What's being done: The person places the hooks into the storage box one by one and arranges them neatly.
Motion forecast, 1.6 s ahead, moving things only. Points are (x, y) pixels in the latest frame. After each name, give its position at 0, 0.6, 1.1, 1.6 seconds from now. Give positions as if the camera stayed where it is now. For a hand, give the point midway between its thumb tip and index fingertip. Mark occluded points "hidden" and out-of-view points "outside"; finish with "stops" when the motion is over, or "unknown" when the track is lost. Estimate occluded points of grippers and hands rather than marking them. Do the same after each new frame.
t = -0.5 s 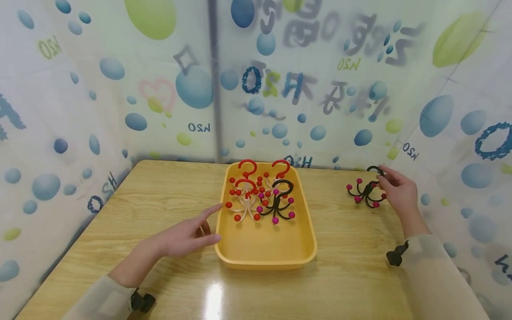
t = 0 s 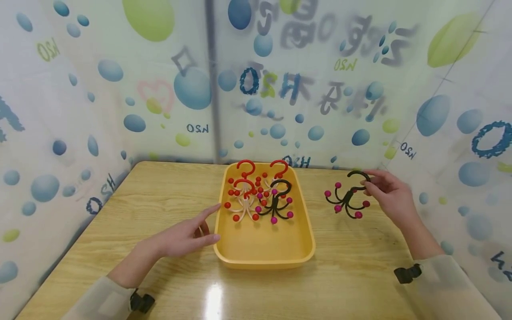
black hook with pink ball tips: (347, 197) (319, 207) (280, 219) (263, 222)
right hand: (360, 177) (335, 185) (289, 198) (269, 202)

